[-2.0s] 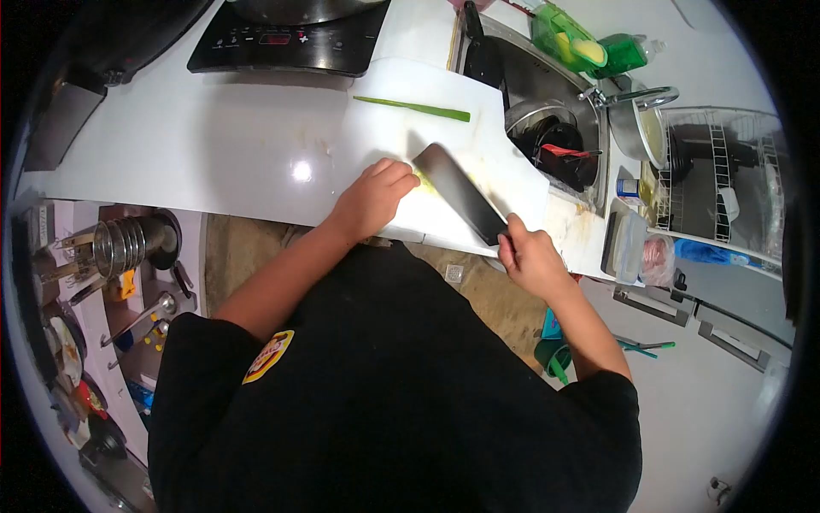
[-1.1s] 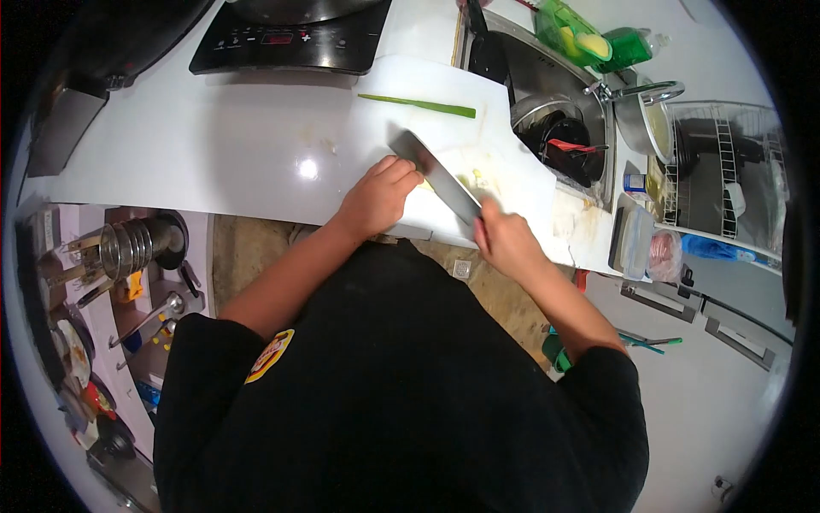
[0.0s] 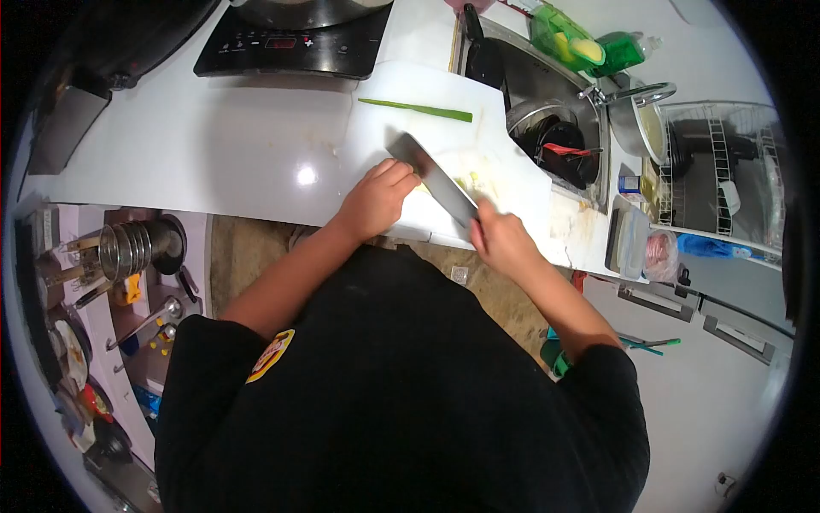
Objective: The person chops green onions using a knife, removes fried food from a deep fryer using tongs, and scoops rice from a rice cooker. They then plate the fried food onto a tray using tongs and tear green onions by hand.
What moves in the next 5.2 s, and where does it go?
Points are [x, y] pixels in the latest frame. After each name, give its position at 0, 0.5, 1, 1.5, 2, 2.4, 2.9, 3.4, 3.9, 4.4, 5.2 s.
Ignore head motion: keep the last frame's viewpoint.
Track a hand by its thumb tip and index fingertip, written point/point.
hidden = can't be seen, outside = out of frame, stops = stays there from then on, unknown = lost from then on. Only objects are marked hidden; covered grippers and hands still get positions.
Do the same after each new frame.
steel cleaver with black handle: [438, 185] [449, 190] [417, 157] [432, 168] [429, 173] [462, 189] [419, 160] [442, 171] [406, 150] [457, 192] [408, 163]
right hand: [476, 223]/[484, 212] [494, 235]/[501, 224] [456, 198]/[464, 187] [472, 216]/[480, 204] [469, 212]/[475, 196] [505, 235]/[513, 226] [458, 202]/[468, 194] [484, 219]/[492, 210] [443, 192]/[452, 183] [500, 237]/[508, 228] [451, 201]/[457, 188]

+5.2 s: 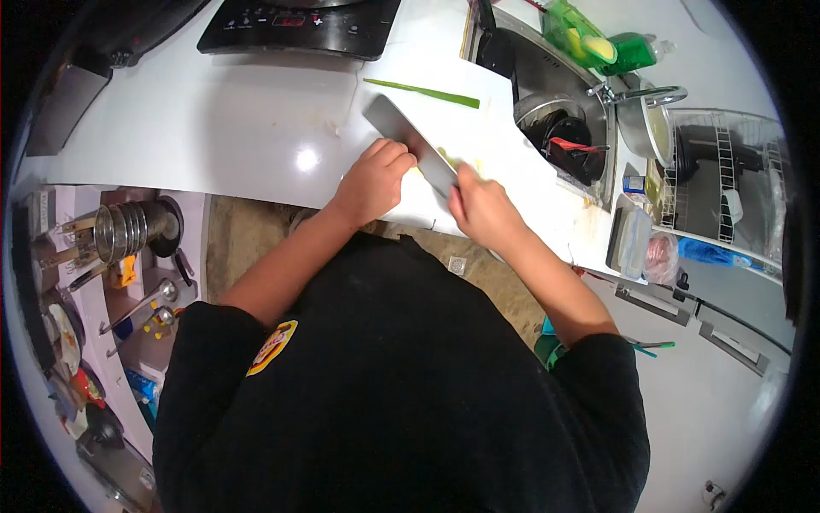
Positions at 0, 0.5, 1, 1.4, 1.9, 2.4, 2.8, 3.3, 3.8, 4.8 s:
steel cleaver with black handle: [415, 147] [444, 169] [410, 134] [426, 154] [439, 154] [444, 166] [415, 132] [438, 132] [434, 151] [462, 188]
pale green onion stalk: [416, 171] [415, 169] [414, 167] [414, 168] [423, 165] [422, 170] [420, 173] [419, 168] [424, 174] [433, 175]
left hand: [401, 170]/[417, 160] [399, 170]/[414, 162] [402, 171]/[414, 161] [403, 171]/[412, 163] [410, 173]/[421, 163] [407, 174]/[423, 164] [408, 175]/[422, 165] [402, 172]/[415, 165] [410, 177]/[425, 170] [416, 179]/[432, 171]
right hand: [458, 188]/[464, 175] [488, 218]/[495, 205] [450, 179]/[460, 172] [467, 198]/[476, 192] [475, 206]/[485, 198] [483, 215]/[491, 204] [449, 183]/[458, 170] [466, 190]/[473, 173] [468, 203]/[479, 194] [495, 231]/[504, 221]

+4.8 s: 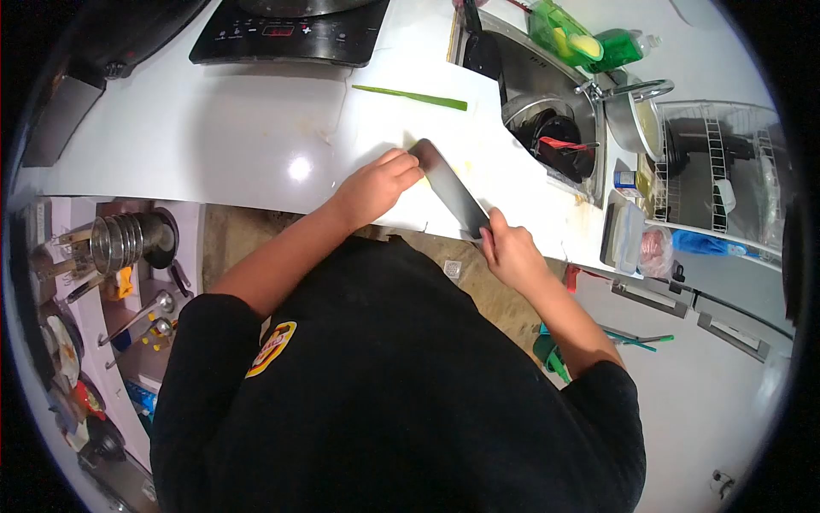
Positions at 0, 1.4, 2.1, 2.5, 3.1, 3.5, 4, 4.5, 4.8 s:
steel cleaver with black handle: [452, 190] [442, 177] [456, 190] [428, 169] [439, 177] [407, 141] [430, 171] [419, 166] [439, 181]
pale green onion stalk: [423, 178] [420, 179] [420, 177] [419, 179] [415, 178] [412, 178] [408, 176] stops
left hand: [406, 183]/[422, 175] [407, 182]/[418, 174] [405, 183]/[416, 174] [405, 182]/[417, 174] [401, 180]/[414, 173] [400, 180]/[410, 171] stops
right hand: [487, 232]/[495, 221] [480, 223]/[490, 213] [492, 238]/[502, 227] [464, 210]/[473, 201] [478, 222]/[488, 213] [442, 187]/[452, 180] [467, 218]/[478, 211] [455, 211]/[465, 203] [478, 232]/[487, 218]

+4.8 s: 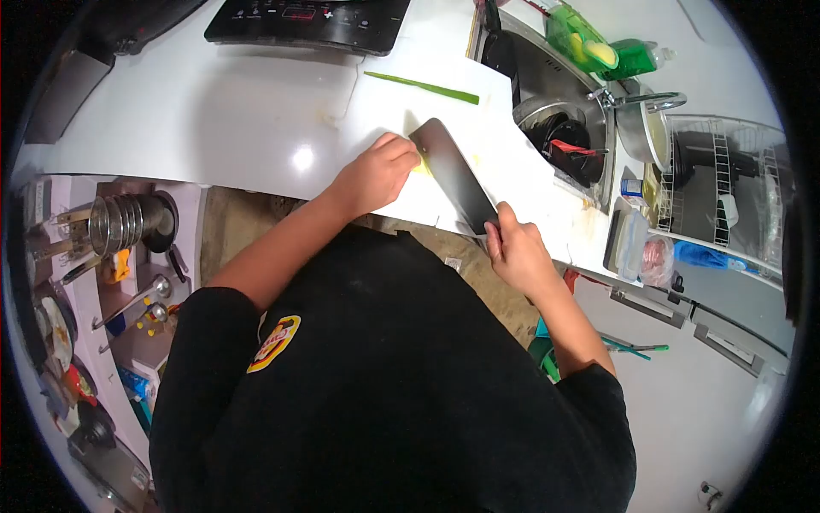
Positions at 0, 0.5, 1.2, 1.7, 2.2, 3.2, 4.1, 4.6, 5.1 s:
steel cleaver with black handle: [455, 176] [421, 140] [451, 183] [451, 190] [449, 185] [449, 185] [434, 174] [440, 184] [415, 156]
right hand: [491, 229]/[500, 216] [455, 191]/[464, 184] [489, 232]/[500, 221] [487, 234]/[497, 227] [488, 236]/[499, 228] [484, 239]/[496, 230] [467, 222]/[477, 212] [478, 236]/[489, 229] [451, 207]/[462, 200]

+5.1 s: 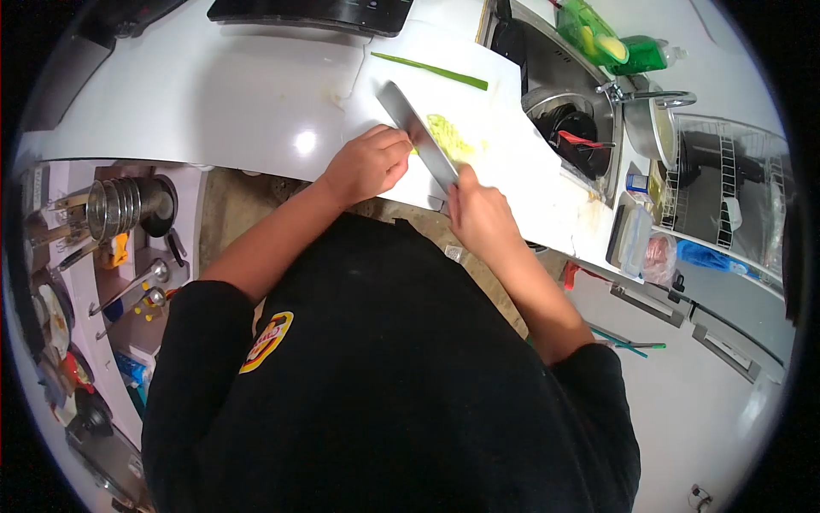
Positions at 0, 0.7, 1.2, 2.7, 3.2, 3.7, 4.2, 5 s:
steel cleaver with black handle: [422, 139] [442, 164] [415, 132] [419, 118] [524, 165] [515, 152] [502, 146] [502, 146]
pale green onion stalk: [414, 151] [413, 146] [410, 147] [438, 138] stops
left hand: [407, 157]/[413, 147] [407, 159]/[412, 151] [407, 159]/[410, 151] [405, 151]/[407, 147] [392, 106]/[394, 92] [468, 99]/[468, 97] [85, 120]/[103, 92] unknown
right hand: [457, 192]/[468, 185] [480, 215]/[491, 205] [453, 182]/[464, 180] [454, 159]/[461, 147] [541, 220]/[554, 213] [513, 198]/[527, 196] [168, 126]/[161, 86] unknown

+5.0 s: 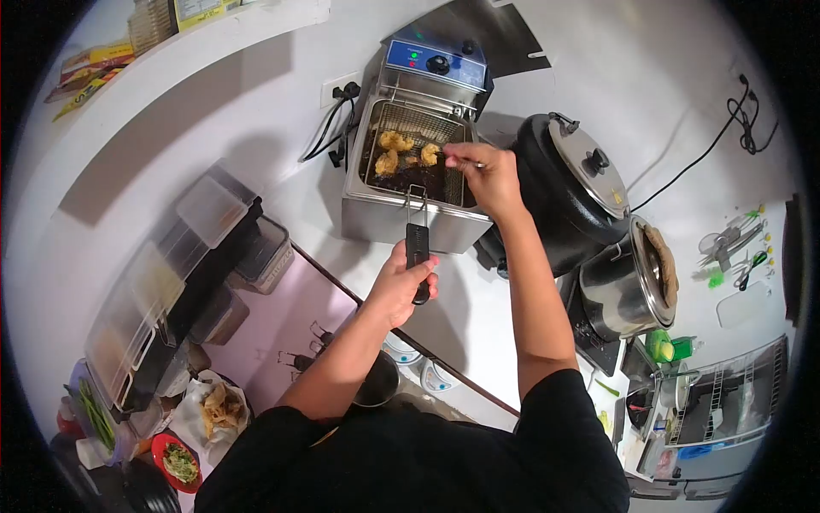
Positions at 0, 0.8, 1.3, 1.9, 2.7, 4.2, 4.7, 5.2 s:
metal tongs: [446, 155] [444, 196] [444, 196] [444, 196] [433, 184] [462, 150] [517, 183] [505, 174]
left hand: [435, 262]/[428, 247] [440, 222]/[437, 225] [300, 393]/[290, 357] [278, 417]/[260, 391] [429, 213]/[437, 219] [452, 246]/[443, 239] [440, 254]/[434, 242] [440, 263]/[433, 248]
right hand: [456, 159]/[451, 146] [481, 120]/[460, 109] [433, 66]/[433, 58] [436, 62]/[439, 54] [455, 244]/[443, 215] [487, 156]/[481, 150] [570, 201]/[560, 193] [543, 185]/[535, 178]

